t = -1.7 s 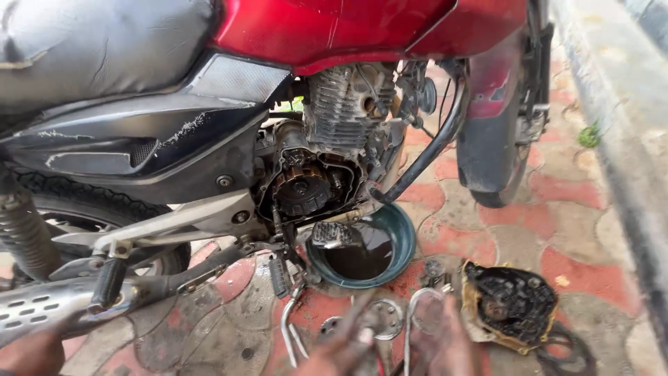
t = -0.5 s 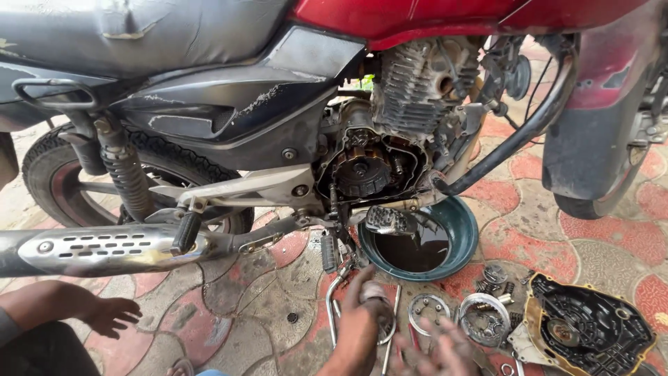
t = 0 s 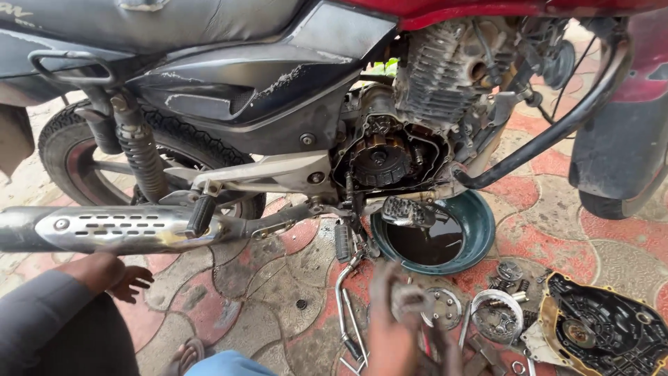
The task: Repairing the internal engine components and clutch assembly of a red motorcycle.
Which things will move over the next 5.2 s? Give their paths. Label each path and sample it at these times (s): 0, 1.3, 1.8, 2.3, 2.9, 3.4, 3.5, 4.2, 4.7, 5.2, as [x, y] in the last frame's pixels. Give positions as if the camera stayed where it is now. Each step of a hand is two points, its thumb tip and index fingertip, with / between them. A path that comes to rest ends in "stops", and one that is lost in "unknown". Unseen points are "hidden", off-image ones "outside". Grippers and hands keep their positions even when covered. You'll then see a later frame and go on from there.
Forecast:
greasy grey cloth rag: [410, 303] [421, 301] [412, 297] [420, 298] [462, 340] [460, 333] [472, 339] [453, 362] [440, 375] [466, 364]
left hand: [422, 321]/[407, 270] [432, 312]/[433, 289] [414, 284]/[433, 298] [422, 297]/[430, 296] [443, 305]/[446, 285] [459, 310]/[485, 307] [474, 319]/[496, 313] [457, 323]/[448, 275] [449, 316]/[438, 276] [436, 290]/[464, 303]
right hand: [445, 337]/[458, 318] [427, 355]/[424, 314] [419, 362]/[408, 337] [455, 333]/[451, 302] [557, 343]/[514, 297] [458, 336]/[460, 308] [479, 328]/[473, 312] [453, 339]/[451, 325] [431, 356]/[432, 337] [455, 342]/[456, 342]

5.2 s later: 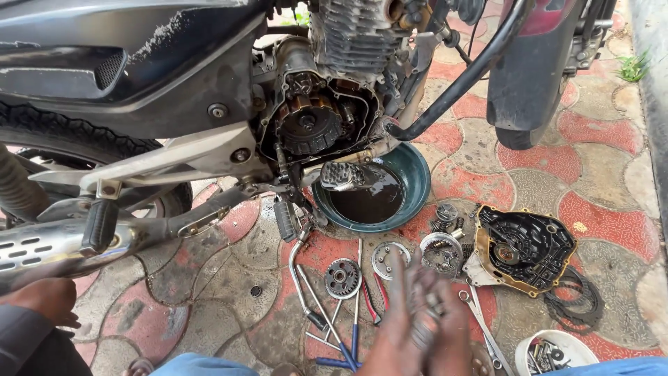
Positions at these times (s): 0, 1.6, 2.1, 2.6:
greasy grey cloth rag: [426, 319] [421, 337] [404, 326] [386, 314]
left hand: [387, 258]/[416, 263] [424, 325]/[422, 303] unknown

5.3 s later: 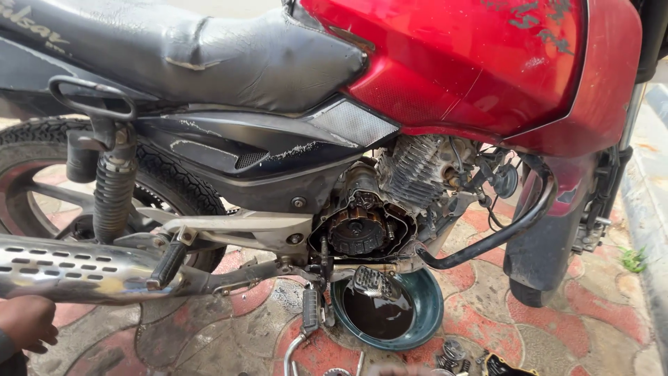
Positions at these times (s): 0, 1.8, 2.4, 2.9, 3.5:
greasy grey cloth rag: hidden hidden [367, 356] [278, 314] [287, 301]
left hand: [66, 312]/[69, 329] outside [361, 354]/[357, 321] [265, 271]/[271, 268] [290, 253]/[299, 260]

